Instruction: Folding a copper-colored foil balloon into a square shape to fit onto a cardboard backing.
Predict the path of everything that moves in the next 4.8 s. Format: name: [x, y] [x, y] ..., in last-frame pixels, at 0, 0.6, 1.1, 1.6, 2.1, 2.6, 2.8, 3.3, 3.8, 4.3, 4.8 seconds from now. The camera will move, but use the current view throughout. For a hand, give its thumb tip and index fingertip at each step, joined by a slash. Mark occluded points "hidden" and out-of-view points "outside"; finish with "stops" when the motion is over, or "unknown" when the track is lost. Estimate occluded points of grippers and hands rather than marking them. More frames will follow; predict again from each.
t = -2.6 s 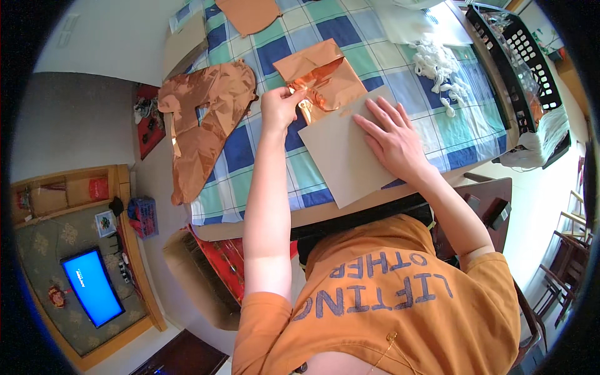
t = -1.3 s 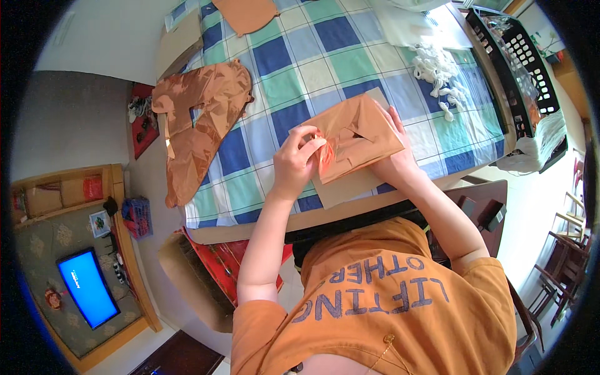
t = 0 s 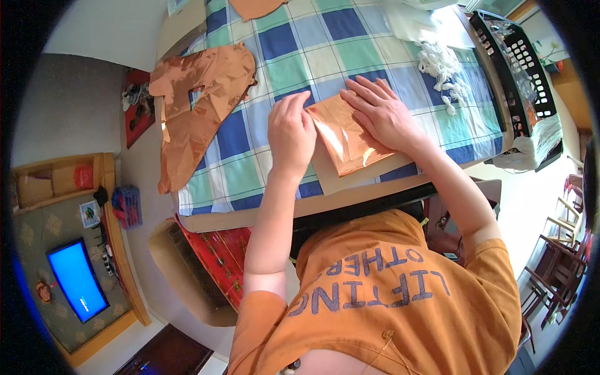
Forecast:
folded copper foil balloon: [349, 134] [351, 135] [352, 136] [332, 69] [314, 57] [353, 120] [357, 121] [350, 122] [343, 124] [348, 119] [345, 113]
left hand: [302, 115]/[307, 95] [315, 138]/[326, 115] [326, 135]/[336, 121] [311, 100]/[311, 91] [304, 80]/[304, 79] [316, 121]/[326, 110] [318, 123]/[328, 111] unknown
right hand: [359, 114]/[346, 91] [358, 114]/[346, 91] [357, 114]/[344, 90] [402, 121]/[393, 103] [368, 132]/[355, 109] [370, 131]/[357, 110] [410, 105]/[390, 91] unknown

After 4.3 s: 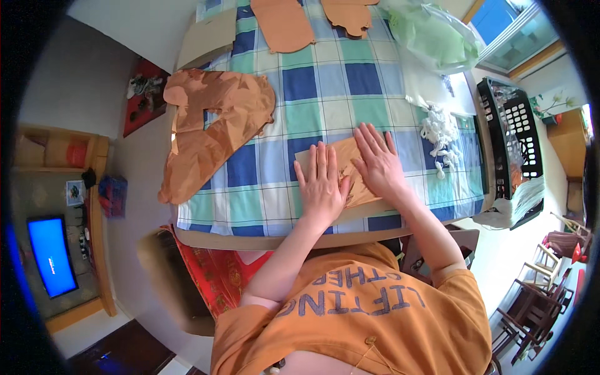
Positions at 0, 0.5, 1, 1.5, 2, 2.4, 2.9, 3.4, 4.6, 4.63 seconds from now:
folded copper foil balloon: [349, 169] [347, 163] [352, 164] [357, 165] [353, 164] [354, 164] [356, 165] [352, 162] [357, 143] [356, 145]
cardboard backing sheet: [356, 210] [356, 210] [368, 214] [474, 157] [417, 78] [362, 116] [356, 117] [346, 171] stops
right hand: [357, 158]/[358, 130] [356, 185]/[353, 158] [392, 165]/[400, 162] [507, 173]/[506, 172] [426, 99]/[428, 95] [404, 120]/[406, 108] [393, 126]/[389, 117] [380, 134]/[376, 124] [384, 115]/[387, 113] [382, 117]/[385, 116]

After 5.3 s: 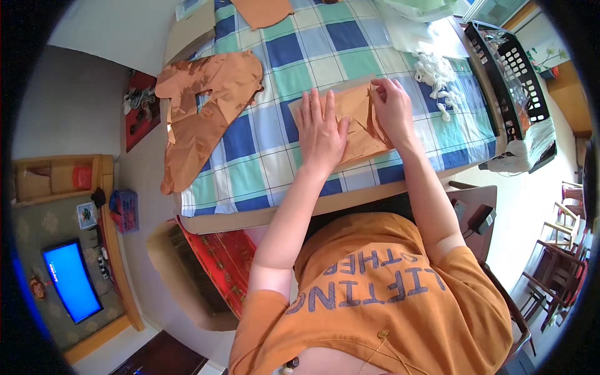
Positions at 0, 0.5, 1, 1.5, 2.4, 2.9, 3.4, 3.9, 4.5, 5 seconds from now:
left hand: [346, 119]/[329, 92] [343, 117]/[325, 92] [304, 108]/[301, 102] [354, 126]/[338, 101] [308, 106]/[305, 113] [354, 120]/[344, 97] [354, 128]/[325, 101] [349, 129]/[317, 102] [337, 126]/[313, 100] unknown
right hand: [374, 89]/[376, 81] [358, 108]/[355, 90] [357, 112]/[352, 89] [357, 113]/[353, 89] [358, 113]/[353, 89] [357, 112]/[352, 90] [358, 115]/[353, 89] [359, 112]/[361, 84] [329, 111]/[323, 93] [373, 114]/[366, 97]

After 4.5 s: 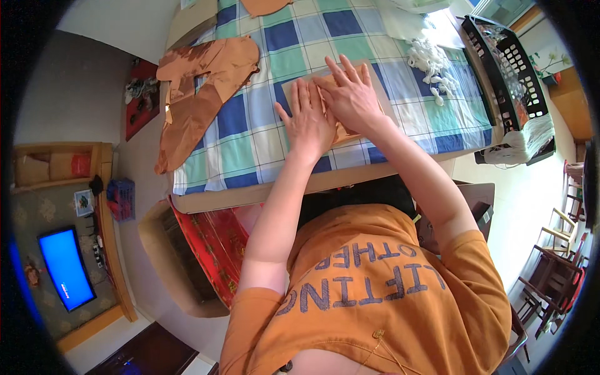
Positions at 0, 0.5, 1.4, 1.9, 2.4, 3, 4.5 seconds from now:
folded copper foil balloon: [337, 105] [341, 106] [347, 108] [342, 113] [344, 112] [346, 112] [377, 122]
cardboard backing sheet: [337, 108] [337, 108] [337, 108] [337, 108] [337, 108] [337, 108] [372, 118]
clear plastic packaging bag: hidden hidden hidden [407, 28] outside [315, 32] [313, 38]
right hand: [323, 94]/[318, 77] [367, 98]/[359, 80] [450, 76]/[450, 72] [414, 33]/[424, 34] outside [346, 42]/[349, 36] [405, 101]/[406, 94]

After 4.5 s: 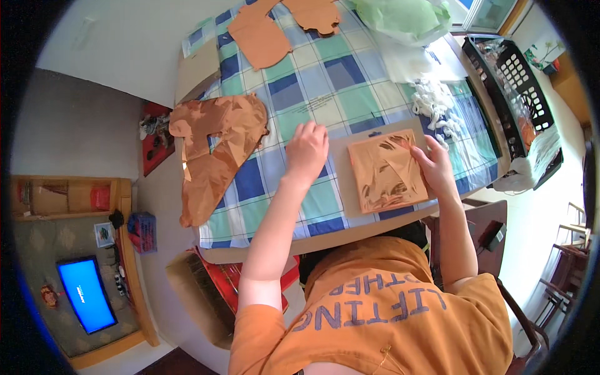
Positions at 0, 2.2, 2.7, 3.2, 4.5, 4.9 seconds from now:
folded copper foil balloon: [386, 172] [365, 166] [365, 170] [357, 172] [336, 134] [328, 134]
cardboard backing sheet: [381, 171] [362, 169] [363, 170] [355, 165] [326, 140] [312, 142]
left hand: [324, 143]/[323, 136] [334, 145]/[335, 139] [334, 145]/[335, 141] [333, 145]/[333, 141] [307, 167]/[305, 159] [316, 118]/[316, 110]
right hand: [412, 148]/[413, 139] [393, 135]/[390, 129] [392, 135]/[388, 127] [369, 196]/[355, 176] [364, 160]/[360, 154] [360, 156]/[354, 151]

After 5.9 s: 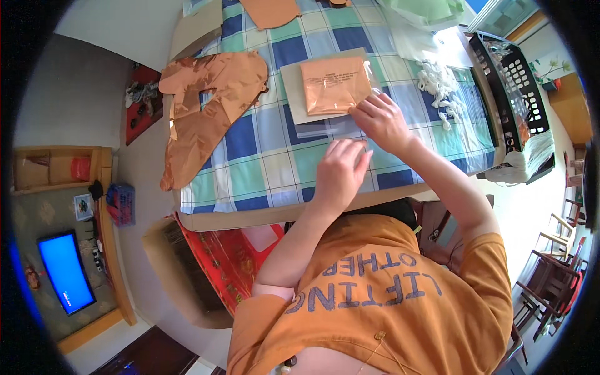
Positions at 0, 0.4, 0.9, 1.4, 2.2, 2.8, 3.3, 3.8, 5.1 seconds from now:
folded copper foil balloon: [335, 86] [339, 92] [344, 113] [343, 111] [331, 103] [331, 104] [337, 108] [335, 110] [337, 114]
cardboard backing sheet: [329, 87] [334, 93] [340, 112] [339, 111] [331, 103] [331, 104] [337, 108] [335, 110] [334, 114]
clear plastic packaging bag: [330, 94] [338, 94] [352, 106] [351, 105] [352, 98] [353, 100] [364, 103] [358, 104] [331, 111]
small white ribbon bundle: [444, 122] [444, 122] [439, 124] [392, 155] hidden hidden hidden hidden hidden
thin translucent straw: hidden hidden hidden hidden hidden hidden [464, 126] [385, 151] hidden
left hand: [365, 152]/[357, 139] [357, 169]/[356, 154] [325, 160]/[338, 138] [329, 147]/[334, 132] [327, 143]/[329, 132] [326, 146]/[332, 136] [337, 144]/[344, 125] [342, 143]/[348, 126] [326, 163]/[329, 139]
right hand: [360, 122]/[355, 114] [368, 132]/[362, 122] [430, 137]/[432, 132] [393, 159]/[391, 153] [334, 165]/[333, 138] [379, 147]/[378, 127] [470, 126]/[474, 128] [412, 159]/[413, 156] [363, 180]/[351, 165]

